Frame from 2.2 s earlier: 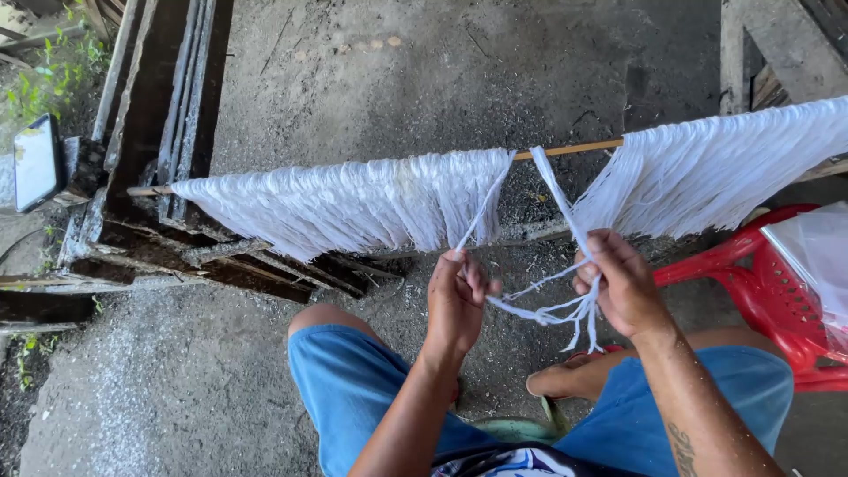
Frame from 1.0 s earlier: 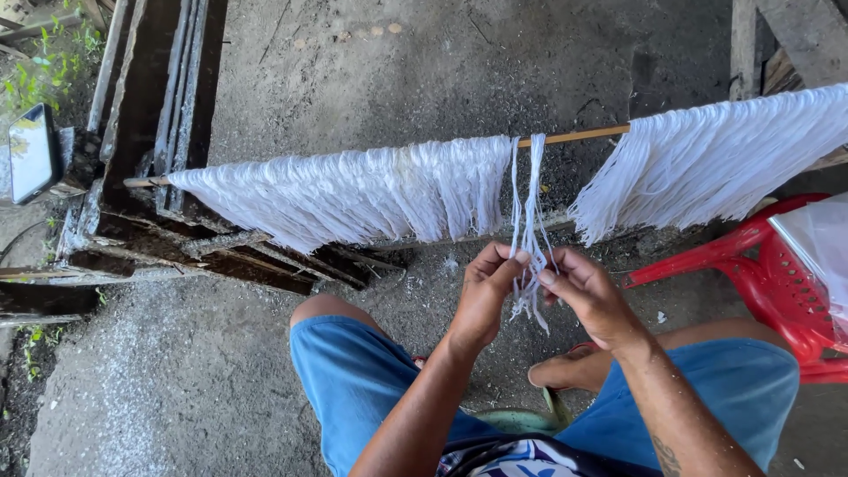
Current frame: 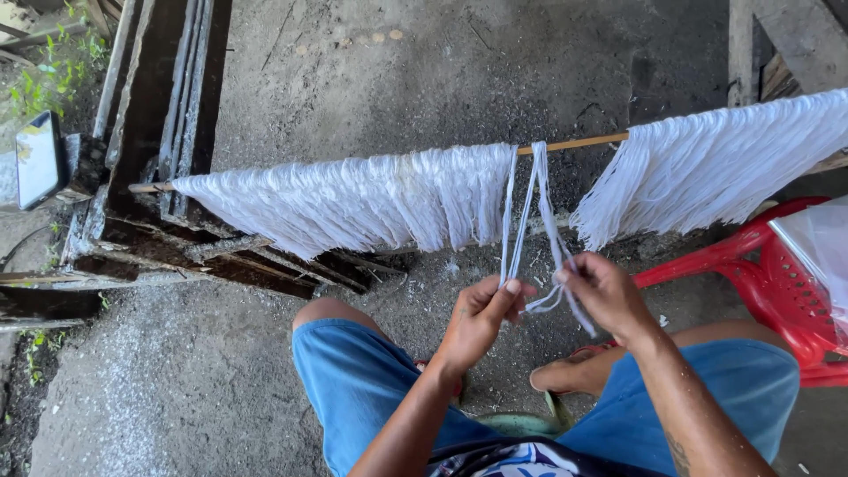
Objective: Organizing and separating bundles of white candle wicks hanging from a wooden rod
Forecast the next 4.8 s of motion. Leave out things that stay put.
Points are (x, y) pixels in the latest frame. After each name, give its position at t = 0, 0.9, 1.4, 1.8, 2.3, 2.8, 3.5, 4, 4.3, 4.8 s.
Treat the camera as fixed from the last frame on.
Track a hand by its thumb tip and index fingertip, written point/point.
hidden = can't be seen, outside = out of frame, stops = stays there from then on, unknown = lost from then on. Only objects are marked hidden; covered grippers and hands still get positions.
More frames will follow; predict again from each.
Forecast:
left hand: (517, 283)/(533, 294) (544, 274)/(539, 279) (507, 256)/(509, 255) (506, 266)/(508, 265) (548, 299)/(540, 293) (544, 306)/(543, 306) (545, 319)/(539, 312) (518, 302)/(520, 303) (523, 299)/(520, 298) (513, 302)/(514, 298)
right hand: (562, 279)/(563, 275) (553, 263)/(548, 265) (558, 257)/(550, 264) (574, 250)/(567, 253) (544, 281)/(544, 254) (538, 293)/(532, 275) (543, 308)/(538, 290) (560, 291)/(548, 285) (526, 287)/(522, 282) (560, 269)/(560, 266)

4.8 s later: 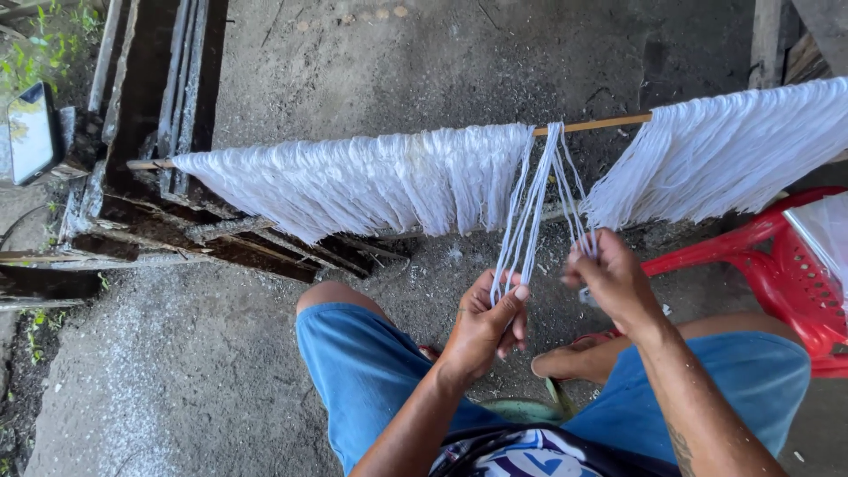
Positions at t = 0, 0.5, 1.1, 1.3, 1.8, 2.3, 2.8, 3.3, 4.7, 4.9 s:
small bundle of white candle wicks: (541, 209) (546, 210) (552, 208) (553, 208) (548, 211) (547, 215) (550, 210) (545, 212) (562, 202) (563, 202)
left hand: (524, 288)/(524, 284) (499, 284)/(500, 282) (547, 293)/(541, 291) (545, 291)/(539, 289) (551, 295)/(545, 291) (536, 290)/(537, 292) (529, 269)/(537, 275) (535, 288)/(530, 278) (530, 227)/(535, 230) (546, 215)/(545, 215)
right hand: (571, 255)/(571, 252) (566, 257)/(570, 261) (561, 267)/(561, 267) (563, 270)/(564, 265) (551, 279)/(545, 276) (549, 293)/(545, 289) (574, 274)/(565, 280) (527, 263)/(526, 266) (564, 245)/(561, 241) (554, 245)/(554, 240)

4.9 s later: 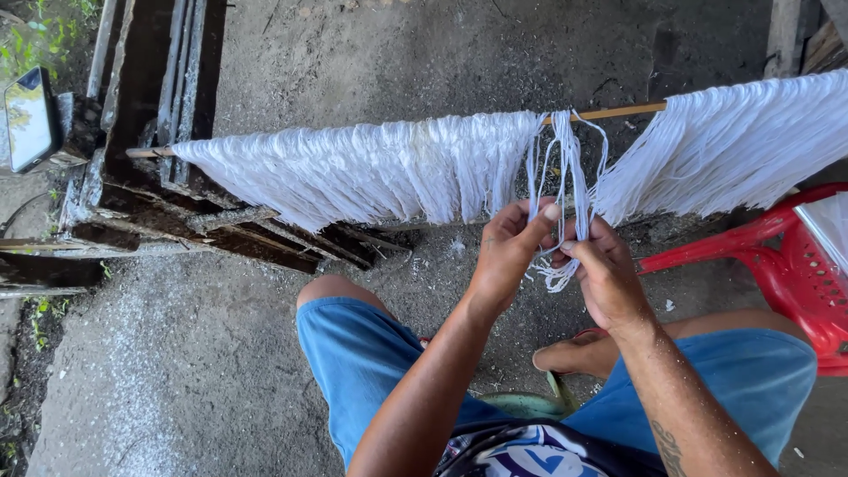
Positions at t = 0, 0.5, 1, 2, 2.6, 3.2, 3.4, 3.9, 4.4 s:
small bundle of white candle wicks: (570, 196) (572, 197) (553, 199) (562, 206) (552, 208) (561, 211) (555, 216) (694, 176) hidden
left hand: (553, 209)/(551, 209) (519, 252)/(542, 260) (530, 262)/(531, 256) (477, 244)/(481, 249) (530, 290)/(523, 292) (518, 308)/(530, 319) (538, 310)/(541, 334) (540, 278)/(542, 269) (503, 145)/(511, 109)
right hand: (560, 240)/(560, 234) (592, 240)/(578, 235) (535, 248)/(537, 252) (548, 245)/(543, 245) (529, 273)/(529, 271) (549, 266)/(543, 266) (538, 281)/(525, 283) (728, 275)/(730, 263) (521, 139)/(522, 127)

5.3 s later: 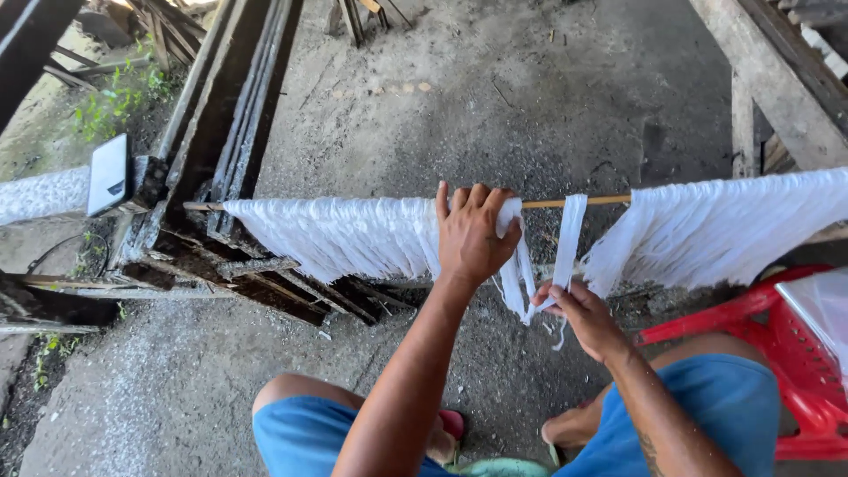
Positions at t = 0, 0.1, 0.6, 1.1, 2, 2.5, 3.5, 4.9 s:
small bundle of white candle wicks: (567, 252) (565, 255) (597, 276) (570, 261) (563, 258) (560, 264) (557, 268) (551, 271)
left hand: (513, 225)/(508, 196) (514, 226)/(514, 189) (528, 284)/(535, 268) (575, 301)/(576, 295) (514, 292)/(519, 300) (590, 304)/(582, 299) (583, 310)/(573, 323) (553, 312)/(560, 317)
right hand: (554, 288)/(540, 290) (552, 303)/(539, 301) (601, 331)/(582, 336) (573, 295)/(565, 294) (612, 305)/(604, 306) (575, 359)/(573, 350) (573, 326)/(586, 312) (596, 298)/(575, 295)

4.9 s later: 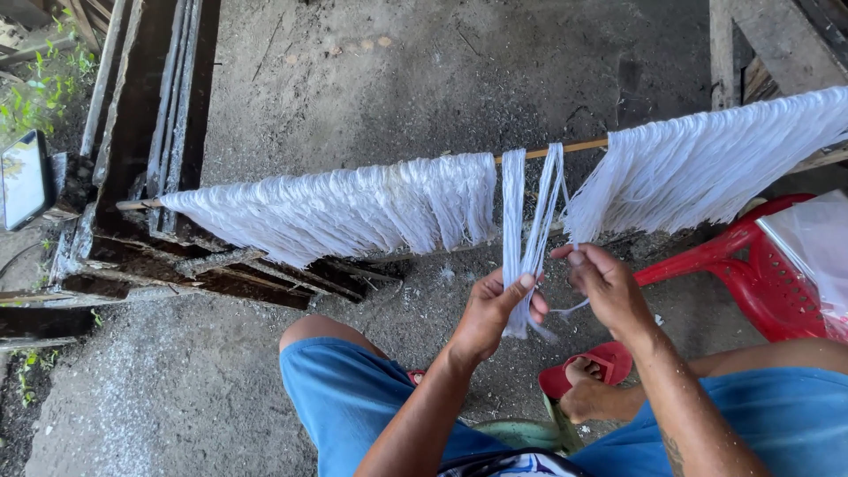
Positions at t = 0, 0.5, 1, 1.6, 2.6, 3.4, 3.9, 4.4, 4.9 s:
left hand: (533, 276)/(541, 280) (531, 271)/(525, 283) (506, 284)/(508, 293) (508, 280)/(507, 285) (508, 286)/(505, 285) (503, 290)/(505, 294) (482, 288)/(478, 294) (507, 302)/(508, 309) (515, 305)/(514, 308)
right hand: (577, 256)/(556, 254) (531, 258)/(534, 258) (568, 263)/(550, 255) (530, 269)/(529, 264) (510, 272)/(514, 272) (511, 278)/(508, 275) (541, 270)/(538, 269) (537, 278)/(532, 286) (512, 293)/(511, 289)

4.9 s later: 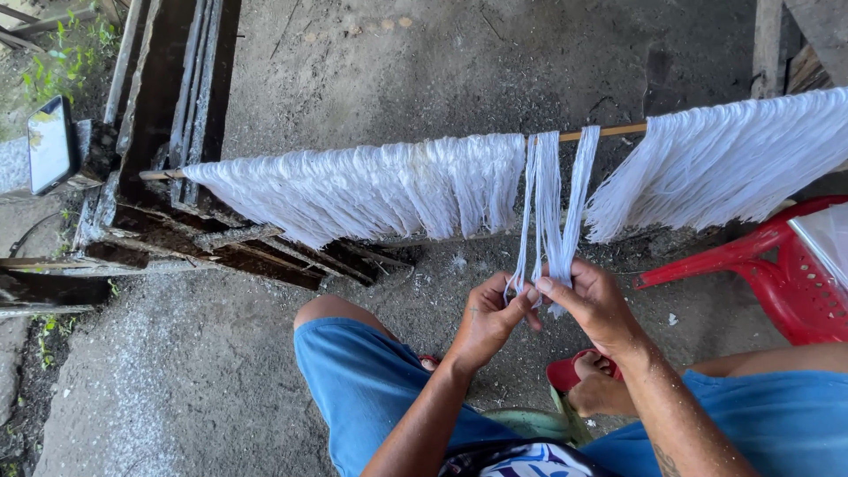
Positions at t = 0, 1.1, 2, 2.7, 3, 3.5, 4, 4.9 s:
small bundle of white candle wicks: (555, 219) (576, 214) (566, 220) (568, 224) (646, 206) (658, 185) hidden hidden
small bundle of white candle wicks: hidden hidden hidden hidden hidden (511, 180) (522, 178) (552, 188)
left hand: (537, 293)/(535, 296) (508, 284)/(524, 289) (502, 295)/(511, 283) (525, 303)/(528, 303) (531, 303)/(536, 304) (497, 155)/(500, 140) (493, 164)/(509, 135) (510, 165)/(498, 129)
right hand: (533, 281)/(532, 277) (583, 268)/(572, 263) (557, 268)/(555, 271) (553, 272)/(537, 273) (657, 257)/(636, 269) (638, 292)/(641, 281) (537, 158)/(535, 148) (524, 171)/(527, 163)

